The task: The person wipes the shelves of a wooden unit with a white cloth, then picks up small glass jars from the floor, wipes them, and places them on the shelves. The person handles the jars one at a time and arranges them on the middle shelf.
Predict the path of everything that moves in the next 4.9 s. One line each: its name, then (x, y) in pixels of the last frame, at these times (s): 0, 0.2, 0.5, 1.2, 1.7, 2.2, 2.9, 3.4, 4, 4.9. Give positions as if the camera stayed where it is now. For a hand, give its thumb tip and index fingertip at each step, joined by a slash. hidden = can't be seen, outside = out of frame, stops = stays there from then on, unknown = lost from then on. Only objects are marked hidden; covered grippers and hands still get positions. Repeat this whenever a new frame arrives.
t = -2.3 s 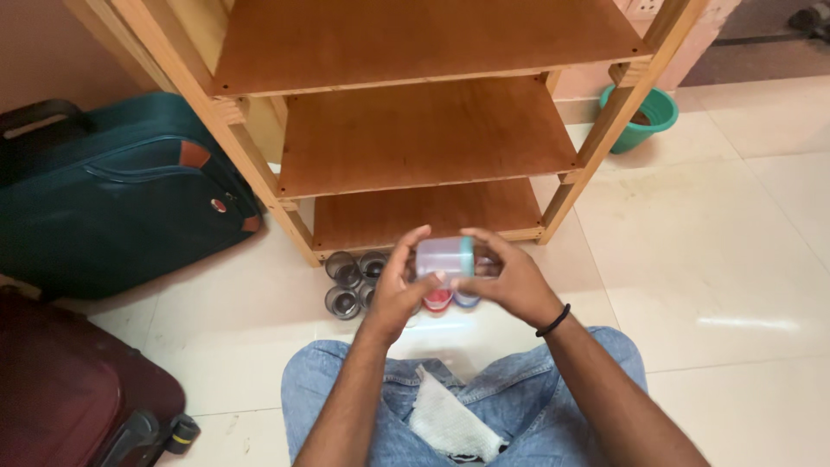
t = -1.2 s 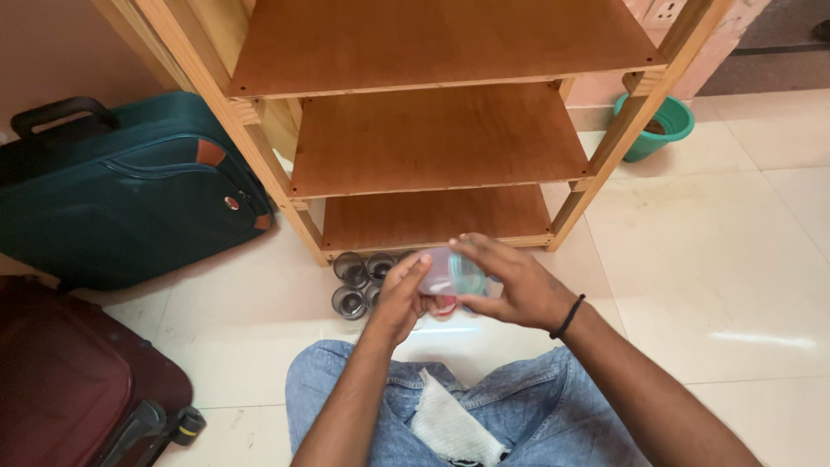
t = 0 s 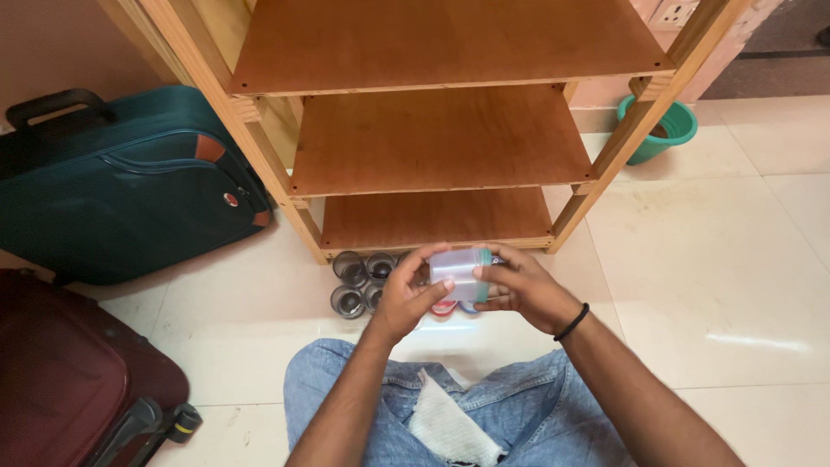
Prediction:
clear jar with teal lid: (459, 275) (453, 288) (462, 276) (464, 273) (460, 274) (455, 284) (450, 279) (450, 291) (446, 299) (445, 263)
left hand: (448, 283)/(447, 251) (427, 258)/(451, 276) (452, 285)/(444, 243) (456, 290)/(446, 242) (449, 295)/(442, 244) (431, 263)/(447, 267) (424, 265)/(436, 249) (421, 267)/(443, 280) (421, 281)/(442, 282) (426, 274)/(416, 237)
right hand: (477, 270)/(467, 252) (476, 325)/(460, 279) (477, 287)/(474, 248) (480, 274)/(474, 252) (475, 274)/(474, 249) (467, 315)/(464, 258) (468, 308)/(463, 247) (466, 328)/(456, 257) (466, 332)/(460, 266) (463, 292)/(463, 231)

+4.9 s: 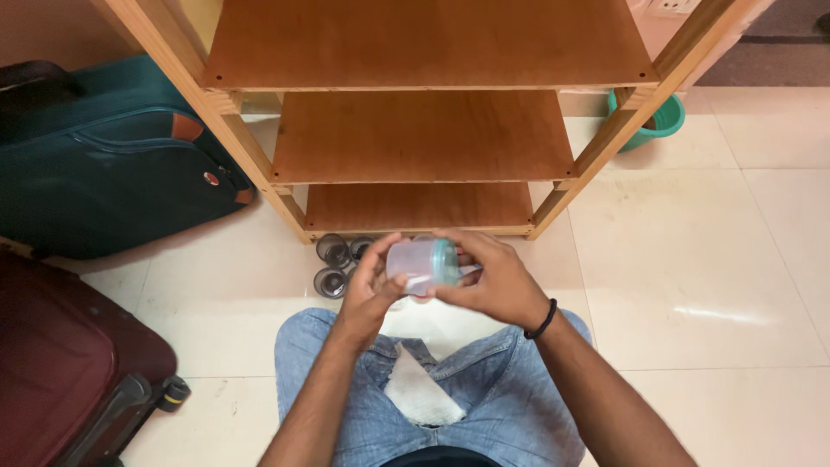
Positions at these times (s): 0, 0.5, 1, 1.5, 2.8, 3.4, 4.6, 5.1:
clear jar with teal lid: (423, 265) (424, 269) (437, 271) (440, 260) (433, 273) (419, 285) (423, 324) (457, 302)
left hand: (405, 274)/(398, 236) (384, 245)/(415, 249) (398, 245)/(419, 254) (429, 279)/(417, 226) (396, 244)/(426, 256) (398, 264)/(417, 273) (444, 356)/(437, 296) (422, 287)/(411, 217)
right hand: (438, 293)/(441, 235) (437, 300)/(429, 238) (449, 300)/(437, 241) (457, 254)/(447, 229) (456, 302)/(441, 240) (453, 312)/(439, 253) (452, 354)/(459, 295) (455, 328)/(475, 283)

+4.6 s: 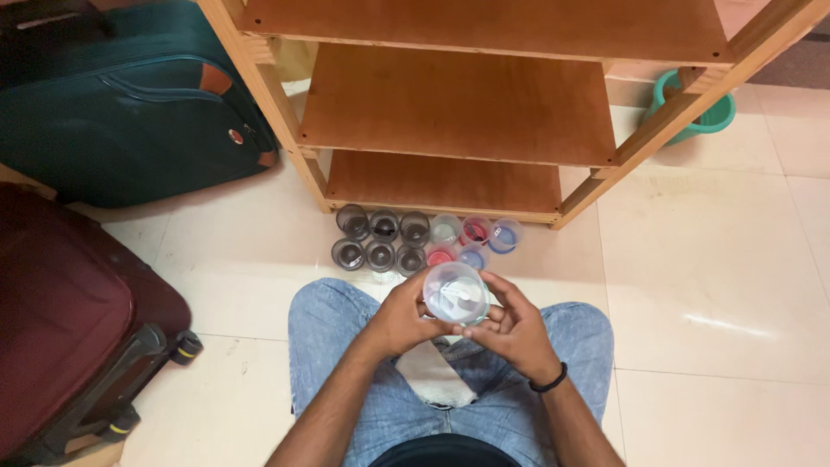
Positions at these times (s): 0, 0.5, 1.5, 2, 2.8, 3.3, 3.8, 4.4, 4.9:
clear jar with teal lid: (455, 293) (484, 279) (503, 267) stops
white cloth: (432, 374) (432, 374) (432, 374) (432, 374) (419, 349) (421, 350) (642, 30) (591, 17) outside
left hand: (462, 333)/(458, 272) (444, 262)/(439, 188) (389, 75)/outside (393, 74)/outside (400, 65)/outside (402, 59)/outside (400, 58)/outside (419, 84)/outside (420, 23)/outside
right hand: (469, 331)/(480, 273) (472, 307)/(496, 264) (487, 280)/(516, 276) (490, 284)/(516, 272) (426, 350)/(435, 334) (433, 359)/(435, 346) (626, 82)/(650, 74) (552, 29)/outside outside

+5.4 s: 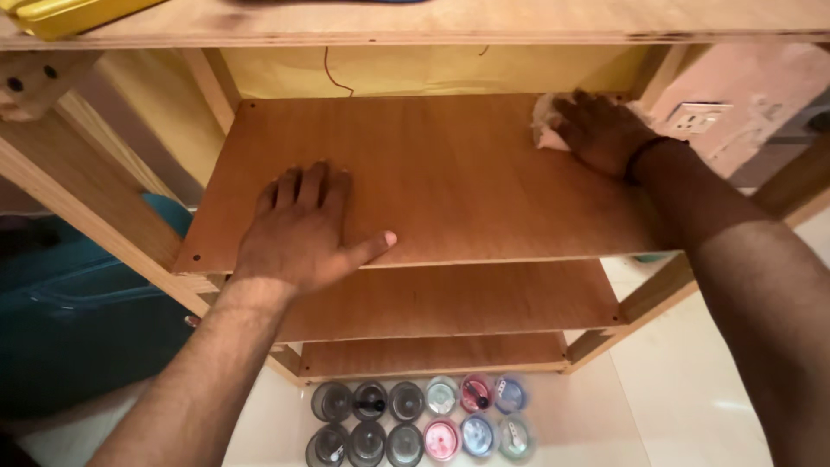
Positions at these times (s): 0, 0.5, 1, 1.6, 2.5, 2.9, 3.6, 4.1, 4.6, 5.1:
white cloth: (577, 119) (579, 99) (613, 162) (556, 179) (459, 232) (612, 137) (409, 177) (611, 180) (482, 205) (451, 213)
left hand: (387, 241)/(338, 174) (392, 236)/(340, 170) (387, 237)/(339, 175) (388, 237)/(339, 173) (361, 215)/(339, 175) stops
right hand: (574, 144)/(556, 119) (559, 99)/(565, 85) (608, 195)/(598, 160) (541, 214)/(520, 180) (447, 265)/(427, 206) (611, 168)/(599, 138) (390, 197)/(391, 154) (612, 214)/(589, 180) (453, 230)/(458, 173) (554, 174)/(560, 139)

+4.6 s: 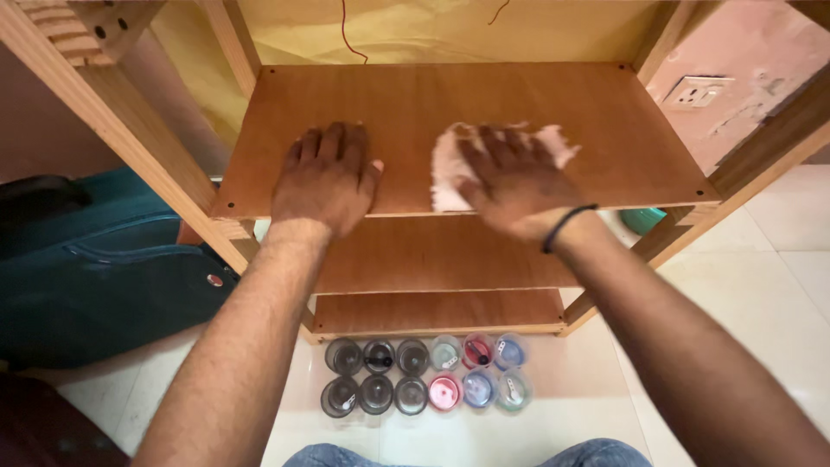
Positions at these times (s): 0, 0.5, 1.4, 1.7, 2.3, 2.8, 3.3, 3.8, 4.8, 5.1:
white cloth: (488, 161) (458, 168) (485, 93) (454, 76) (265, 77) (242, 124) (326, 162) (430, 153) (272, 78) (381, 85)
left hand: (375, 164)/(354, 126) (374, 168)/(355, 129) (527, 118)/(520, 86) (501, 80)/(484, 59) (320, 72)/(291, 56) (306, 112)/(251, 100) (411, 171)/(373, 127) (488, 165)/(479, 127) (323, 77)/(295, 57) (449, 92)/(430, 66)
right hand: (460, 181)/(466, 130) (556, 132)/(563, 100) (550, 143)/(557, 117) (552, 147)/(558, 118) (550, 143)/(557, 116) (550, 144)/(556, 118) (552, 138)/(554, 113) (565, 142)/(558, 118) (557, 137)/(558, 121) (565, 117)/(571, 93)

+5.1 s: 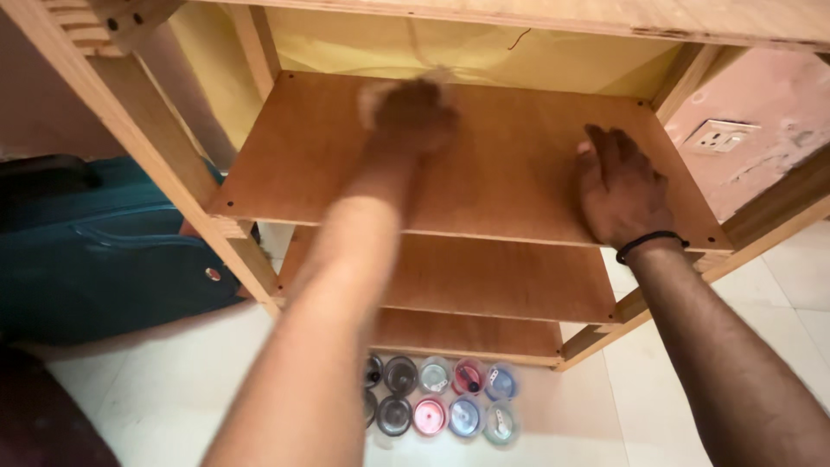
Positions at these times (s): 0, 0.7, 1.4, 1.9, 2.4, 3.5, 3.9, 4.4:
white cloth: (402, 99) (538, 184) (538, 184) (546, 181) (612, 104) (639, 173) (639, 164) (624, 171)
left hand: (470, 111)/(453, 83) (480, 123)/(459, 111) (387, 169)/(369, 150) (386, 171)/(370, 149) (384, 170)/(368, 145) (383, 171)/(370, 153) (428, 326)/(417, 265) (409, 321)/(405, 248)
right hand: (586, 148)/(594, 125) (580, 153)/(575, 130) (595, 164)/(593, 134) (527, 220)/(531, 174) (559, 118)/(596, 83) (597, 190)/(622, 158) (605, 184)/(628, 152) (607, 195)/(617, 170)

